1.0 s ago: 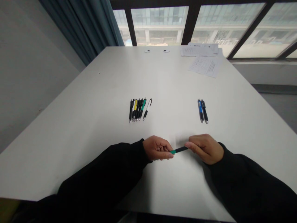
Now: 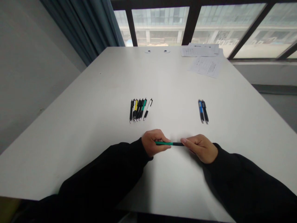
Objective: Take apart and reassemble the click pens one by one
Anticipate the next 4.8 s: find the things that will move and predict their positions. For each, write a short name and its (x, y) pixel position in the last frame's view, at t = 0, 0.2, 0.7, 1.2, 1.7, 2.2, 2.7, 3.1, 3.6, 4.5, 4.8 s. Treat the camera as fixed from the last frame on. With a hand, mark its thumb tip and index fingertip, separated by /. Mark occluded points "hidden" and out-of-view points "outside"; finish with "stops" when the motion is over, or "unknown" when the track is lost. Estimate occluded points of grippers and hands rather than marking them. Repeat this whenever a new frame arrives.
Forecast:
green and black click pen: (170, 144) (170, 142) (169, 140) (170, 151) (172, 153) (171, 153) (165, 137) (164, 133) (190, 112) (199, 109) (199, 109)
left hand: (172, 148)/(170, 143) (172, 145)/(170, 142) (170, 144)/(168, 138) (176, 143)/(175, 142) (176, 146)/(179, 146) (177, 144)/(181, 143) (169, 127)/(167, 129) (164, 122)/(159, 126) (162, 120)/(160, 122) (163, 123)/(161, 126) (164, 125)/(163, 128)
right hand: (182, 139)/(197, 151) (184, 140)/(188, 144) (181, 138)/(192, 147) (177, 129)/(166, 158) (174, 130)/(169, 157) (174, 129)/(169, 156) (164, 148)/(162, 154) (169, 147)/(173, 149) (193, 122)/(196, 127) (199, 121)/(203, 128) (198, 122)/(202, 129)

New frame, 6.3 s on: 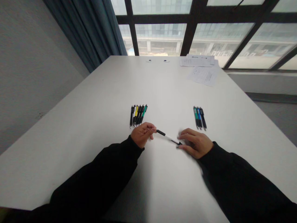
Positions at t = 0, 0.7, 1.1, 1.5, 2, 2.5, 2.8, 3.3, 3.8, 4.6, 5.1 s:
white click pen with black grip: (168, 138) (171, 129) (171, 130) (171, 130) (171, 130) (172, 131) (172, 133) (175, 144) (158, 136) (154, 143) (155, 143)
left hand: (156, 128)/(154, 129) (156, 128)/(154, 126) (154, 128)/(153, 128) (154, 128)/(153, 130) (154, 128)/(154, 132) (155, 128)/(154, 135) (155, 128)/(154, 136) (164, 145)/(162, 153) (171, 145)/(168, 142) (168, 138)/(165, 153) (169, 138)/(168, 152)
right hand: (180, 147)/(179, 140) (190, 134)/(189, 132) (190, 133)/(187, 133) (191, 133)/(188, 134) (190, 133)/(188, 135) (191, 133)/(190, 138) (192, 133)/(192, 141) (192, 134)/(194, 145) (174, 147)/(174, 160) (173, 143)/(173, 151) unknown

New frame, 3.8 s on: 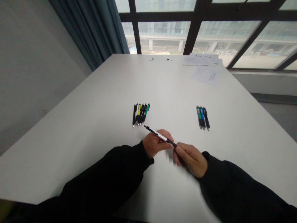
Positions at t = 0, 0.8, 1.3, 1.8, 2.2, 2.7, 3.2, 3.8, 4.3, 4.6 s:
white click pen with black grip: (161, 136) (157, 144) (158, 144) (157, 144) (157, 143) (156, 142) (156, 142) (154, 137) (155, 137) (152, 136)
small silver pen tip cone: hidden hidden (178, 145) (176, 145) (178, 145) (178, 145) (179, 145) (180, 137) stops
left hand: (174, 146)/(171, 142) (171, 139)/(168, 153) (172, 138)/(171, 153) (173, 140)/(172, 154) (172, 139)/(172, 153) (172, 138)/(172, 153) (172, 140)/(173, 147) (169, 136)/(172, 141) stops
right hand: (177, 148)/(177, 161) (177, 144)/(176, 151) unknown

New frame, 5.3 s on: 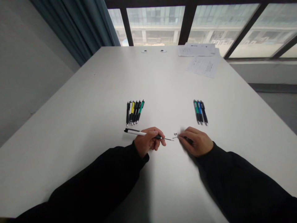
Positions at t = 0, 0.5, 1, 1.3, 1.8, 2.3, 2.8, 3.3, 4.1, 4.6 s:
white click pen with black grip: (143, 134) (143, 134) (143, 134) (143, 133) (143, 134) (143, 134) (146, 135) (138, 129) (139, 129) (155, 140)
thin pen ink refill: (168, 139) (168, 139) (168, 139) (169, 139) (169, 139) (169, 139) (171, 141) (172, 139) (174, 137) (174, 133)
left hand: (159, 132)/(162, 137) (159, 132)/(163, 138) (159, 132)/(162, 137) (159, 131)/(162, 137) (159, 131)/(162, 137) (159, 132)/(162, 137) (162, 132)/(166, 139) (149, 124)/(153, 129) (150, 123)/(152, 129) (152, 130)/(174, 133)
right hand: (181, 138)/(179, 138) (180, 139)/(178, 138) (177, 140)/(178, 136) (178, 139)/(177, 138) (178, 138)/(178, 137) (179, 137)/(178, 136) (181, 144)/(177, 142) (184, 141)/(183, 142) (185, 139)/(185, 140) (172, 155)/(169, 143)

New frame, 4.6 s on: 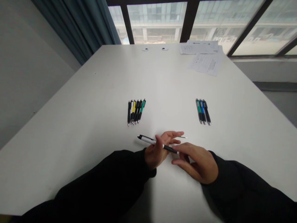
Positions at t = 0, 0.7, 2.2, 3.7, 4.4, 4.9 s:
white click pen with black grip: (158, 144) (178, 143) (176, 145) (175, 173) (175, 174) (176, 171)
thin pen ink refill: (181, 137) (181, 137) (181, 137) (198, 143) (199, 149) hidden
left hand: (154, 134)/(178, 137) (164, 143)/(168, 143) (162, 136)/(164, 134) (178, 178)/(180, 172) (180, 176)/(178, 172) (180, 174)/(181, 167)
right hand: (176, 162)/(173, 149) (193, 146)/(191, 144) (194, 146)/(193, 146) (206, 139)/(203, 137) (208, 135)/(204, 138) (190, 157)/(180, 145)

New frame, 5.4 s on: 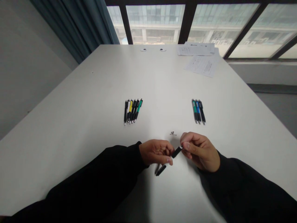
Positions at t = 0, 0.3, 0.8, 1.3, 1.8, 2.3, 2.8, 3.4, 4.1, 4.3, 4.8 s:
white click pen with black grip: (169, 161) (169, 161) (169, 161) (169, 162) (168, 160) (168, 160) (168, 161) (171, 163) (167, 167) stops
small metal pen spring: (174, 135) (174, 135) (174, 135) (174, 135) (174, 135) (174, 135) (174, 135) (172, 137) (183, 142) (182, 143) (182, 146)
left hand: (173, 163)/(173, 157) (174, 162)/(176, 157) (173, 164)/(174, 157) (173, 164)/(174, 157) (173, 160)/(174, 157) (173, 163)/(172, 156) (173, 164)/(173, 158) (172, 163)/(176, 161) (172, 166)/(174, 162) stops
right hand: (184, 144)/(185, 146) (183, 141)/(183, 143) (182, 141)/(182, 143) (182, 141)/(181, 143) (182, 141)/(178, 141) (181, 141)/(179, 143) (180, 145)/(178, 145) (176, 139)/(174, 139) (189, 140)/(185, 139) (188, 140)/(185, 139) (185, 144)/(182, 142)

